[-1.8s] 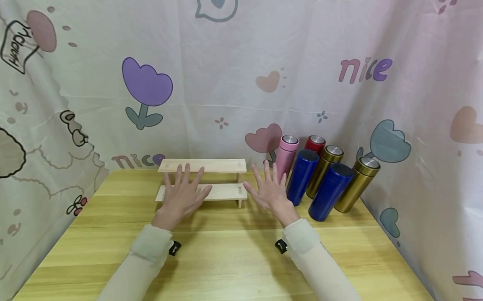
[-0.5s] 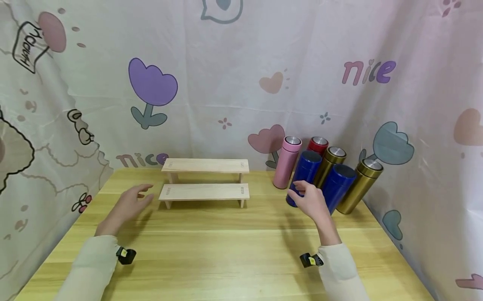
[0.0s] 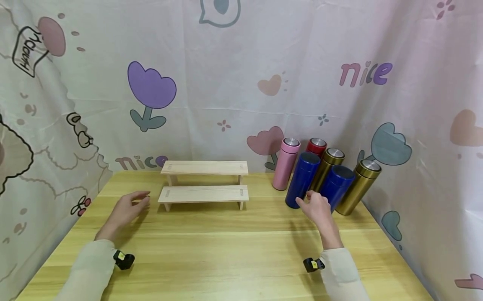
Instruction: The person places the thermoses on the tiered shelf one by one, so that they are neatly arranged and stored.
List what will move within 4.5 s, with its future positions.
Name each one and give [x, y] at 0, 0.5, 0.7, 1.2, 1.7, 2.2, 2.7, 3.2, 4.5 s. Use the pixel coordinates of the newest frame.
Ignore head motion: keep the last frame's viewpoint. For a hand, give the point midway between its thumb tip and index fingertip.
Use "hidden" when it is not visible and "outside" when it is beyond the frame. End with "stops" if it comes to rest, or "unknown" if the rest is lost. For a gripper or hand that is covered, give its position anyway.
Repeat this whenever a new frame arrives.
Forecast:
blue thermos: [303, 180] [303, 180] [303, 180] [303, 180] [302, 180] [301, 180] [296, 176] [286, 168] [253, 150]
left hand: [141, 196] [148, 196] [150, 195] [152, 196] stops
right hand: [299, 197] [303, 195] [302, 194] [298, 191] [299, 187] [297, 187] [291, 183] [281, 177] [247, 159]

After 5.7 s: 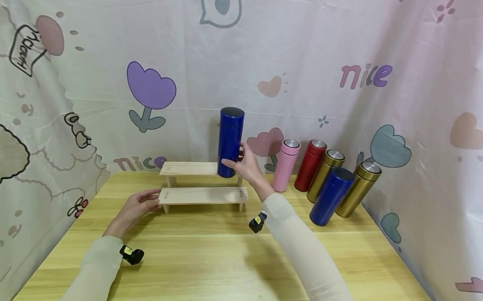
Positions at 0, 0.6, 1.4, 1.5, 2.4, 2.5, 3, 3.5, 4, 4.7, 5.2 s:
blue thermos: [230, 142] [211, 139] [189, 138] [188, 138] [176, 139] stops
right hand: [222, 151] [204, 147] [185, 146] [182, 146] [171, 146] [171, 147] [171, 146] [178, 150] [198, 160] [235, 174] [265, 191]

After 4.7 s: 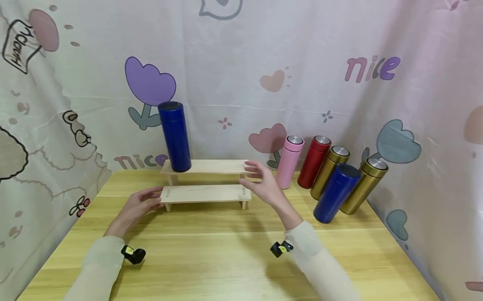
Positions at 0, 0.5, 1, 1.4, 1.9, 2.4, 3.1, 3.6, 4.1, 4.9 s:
blue thermos: [337, 193] [337, 193] [337, 193] [337, 193] [337, 193] [337, 193] [337, 194] [337, 194] [337, 194] [326, 186]
right hand: [237, 172] [268, 189] [302, 189] [323, 198] [340, 210] [339, 209] [332, 205] [330, 204] [330, 201] [320, 195]

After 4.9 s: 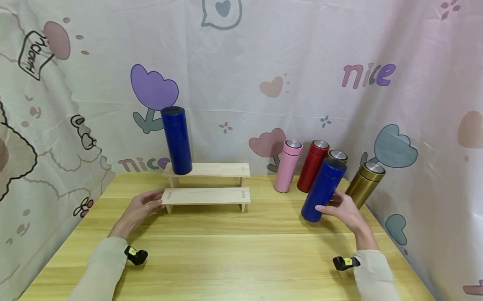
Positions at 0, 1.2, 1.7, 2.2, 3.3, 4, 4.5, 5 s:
blue thermos: [324, 189] [289, 173] [275, 160] [264, 149] [231, 137] [213, 138] [208, 140] [208, 141]
right hand: [318, 198] [282, 181] [268, 169] [257, 159] [226, 145] [208, 145] [204, 147] [204, 148]

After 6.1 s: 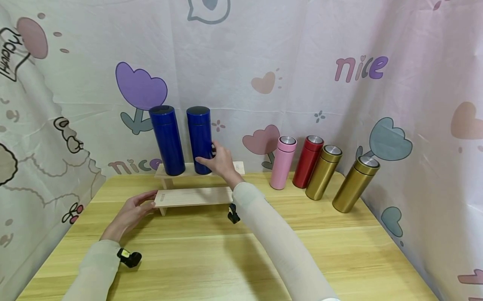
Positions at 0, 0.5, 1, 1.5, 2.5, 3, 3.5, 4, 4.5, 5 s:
right hand: [197, 149] [197, 149] [201, 149] [223, 154] [273, 173] [283, 177] [285, 180] [283, 179] [278, 180] [277, 178]

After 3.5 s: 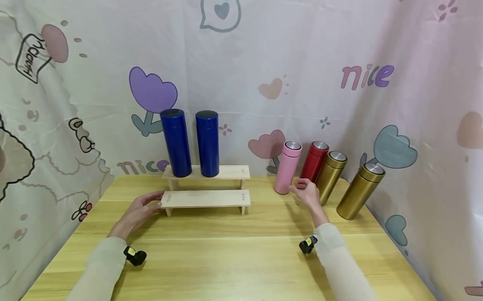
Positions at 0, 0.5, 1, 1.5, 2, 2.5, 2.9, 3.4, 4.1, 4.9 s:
pink thermos: [288, 168] [288, 168] [288, 168] [287, 168] [287, 168] [288, 166] [286, 165] [283, 164] [276, 149] [253, 140]
right hand: [290, 184] [288, 183] [283, 184] [281, 182] [281, 181] [281, 179] [279, 178] [275, 176] [268, 165] [247, 158]

